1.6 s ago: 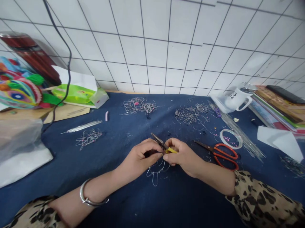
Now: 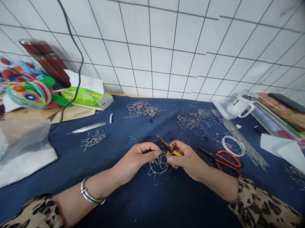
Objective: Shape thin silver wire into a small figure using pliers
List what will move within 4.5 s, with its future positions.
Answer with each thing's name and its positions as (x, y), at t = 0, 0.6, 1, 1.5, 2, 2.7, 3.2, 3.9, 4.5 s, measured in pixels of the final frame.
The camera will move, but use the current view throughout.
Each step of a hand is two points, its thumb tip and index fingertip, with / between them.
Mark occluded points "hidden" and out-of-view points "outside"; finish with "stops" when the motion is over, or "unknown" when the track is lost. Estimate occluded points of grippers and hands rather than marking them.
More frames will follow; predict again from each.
yellow-handled needle-nose pliers: (171, 149) (171, 152) (171, 152) (183, 152) (192, 150) (187, 155) (184, 154) (183, 158) (182, 161)
left hand: (160, 153)/(161, 154) (161, 155)/(161, 157) (160, 152)/(160, 155) (161, 155)/(162, 157) (162, 159)/(162, 162) (161, 156)/(161, 161) stops
right hand: (168, 160)/(172, 152) (170, 155)/(168, 151) (171, 155)/(168, 151) (184, 155)/(183, 152) (191, 155)/(195, 154) (183, 150)/(186, 160) (184, 155)/(187, 159) (184, 163)/(187, 162) (184, 166)/(186, 166)

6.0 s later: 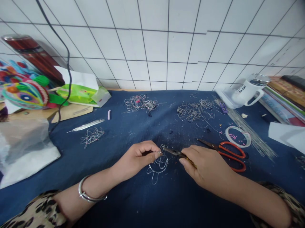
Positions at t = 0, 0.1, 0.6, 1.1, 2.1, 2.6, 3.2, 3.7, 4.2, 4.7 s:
looped silver wire figure: (158, 163) (158, 163) (157, 160) (157, 162) (158, 161) (159, 164) (157, 161) (157, 162) (157, 164) (154, 168)
right hand: (183, 159)/(183, 159) (183, 160)/(182, 159) (182, 163)/(180, 155) (183, 159)/(181, 152) (184, 159)/(183, 158) (183, 159)/(182, 166) (182, 163)/(180, 155) (180, 162)/(178, 154) (179, 164)/(177, 156) (185, 160)/(181, 150)

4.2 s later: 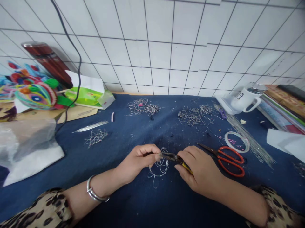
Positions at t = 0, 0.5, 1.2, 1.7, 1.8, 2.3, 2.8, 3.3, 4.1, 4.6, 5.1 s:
yellow-handled needle-nose pliers: (179, 160) (186, 155) (181, 161) (179, 162) (179, 162) (177, 162) (176, 163) (177, 164) (195, 157) (193, 156) (192, 154)
looped silver wire figure: (159, 166) (155, 169) (155, 171) (155, 173) (155, 173) (155, 171) (156, 169) (155, 170) (154, 175) (156, 176) (156, 176)
left hand: (160, 155)/(161, 160) (160, 161)/(161, 164) (161, 161)/(160, 164) (161, 161)/(159, 164) (160, 161)/(159, 164) (161, 159)/(160, 162) (161, 159)/(159, 162) (160, 159)/(157, 162) (160, 162)/(158, 166) (164, 165)/(163, 168) (165, 164)/(163, 168)
right hand: (179, 166)/(178, 158) (185, 162)/(182, 152) (181, 167)/(179, 159) (180, 168)/(178, 157) (181, 168)/(178, 157) (179, 167)/(177, 160) (178, 169)/(175, 165) (177, 169)/(177, 170) (195, 160)/(198, 160) (190, 158)/(195, 160) (189, 157)/(196, 160)

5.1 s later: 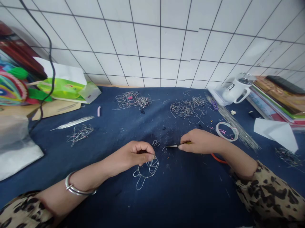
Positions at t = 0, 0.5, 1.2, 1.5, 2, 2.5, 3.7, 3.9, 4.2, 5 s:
yellow-handled needle-nose pliers: (183, 144) (179, 147) (179, 153) (178, 154) (176, 152) (179, 143) (163, 137) (161, 136) (163, 136) (165, 136)
looped silver wire figure: (147, 168) (147, 167) (148, 167) (148, 167) (147, 166) (147, 162) (143, 146) (142, 144) (143, 143) (139, 142)
small bent silver wire piece: (165, 148) (159, 146) (157, 152) (155, 153) hidden hidden hidden hidden hidden hidden
left hand: (155, 156)/(154, 160) (155, 156)/(153, 160) (155, 156)/(155, 158) (155, 156)/(156, 158) (154, 155)/(154, 157) (151, 151)/(152, 152) (144, 138)/(146, 141) (143, 136)/(146, 138) (142, 136)/(145, 138) (139, 133)/(140, 137)
right hand: (181, 147)/(188, 150) (179, 149)/(180, 149) (179, 156)/(181, 156) (178, 157)/(181, 157) (177, 156)/(176, 154) (178, 148)/(176, 142) (163, 140)/(167, 144) (161, 138)/(162, 145) (163, 138)/(162, 143) (164, 140)/(163, 137)

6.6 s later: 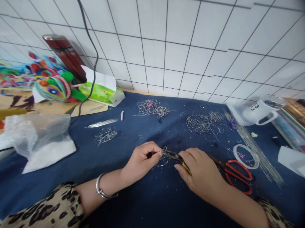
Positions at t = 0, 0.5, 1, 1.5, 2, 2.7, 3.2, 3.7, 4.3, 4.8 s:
looped silver wire figure: (162, 158) (162, 159) (161, 160) (161, 160) (160, 161) (160, 161) (159, 160) (160, 161) (158, 162) (157, 165)
right hand: (178, 165)/(179, 157) (177, 167)/(178, 155) (178, 165)/(179, 154) (178, 164)/(179, 154) (178, 165)/(178, 155) (178, 163)/(177, 167) (178, 164)/(176, 159) (178, 162)/(176, 162) (178, 164)/(175, 161) (178, 165)/(177, 155)

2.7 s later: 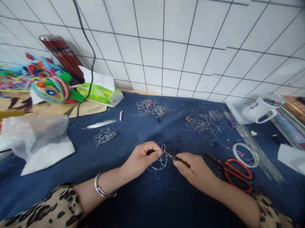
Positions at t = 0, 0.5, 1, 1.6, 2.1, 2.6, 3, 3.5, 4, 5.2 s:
looped silver wire figure: (159, 160) (158, 160) (159, 160) (157, 162) (156, 165) (156, 166) (156, 166) (155, 165) (154, 169) (153, 168)
left hand: (162, 151)/(161, 157) (161, 152)/(159, 157) (161, 151)/(162, 155) (160, 152)/(158, 156) (161, 155)/(159, 157) (161, 155)/(160, 158) (162, 155)/(161, 156) (161, 155)/(160, 156) (160, 156)/(160, 159) (159, 157)/(159, 158)
right hand: (177, 162)/(176, 167) (177, 163)/(175, 158) (177, 161)/(175, 161) (177, 164)/(174, 161) (177, 165)/(176, 155) (179, 164)/(177, 153) (178, 164)/(177, 156) (177, 166)/(175, 163) (178, 166)/(176, 155) (179, 163)/(176, 152)

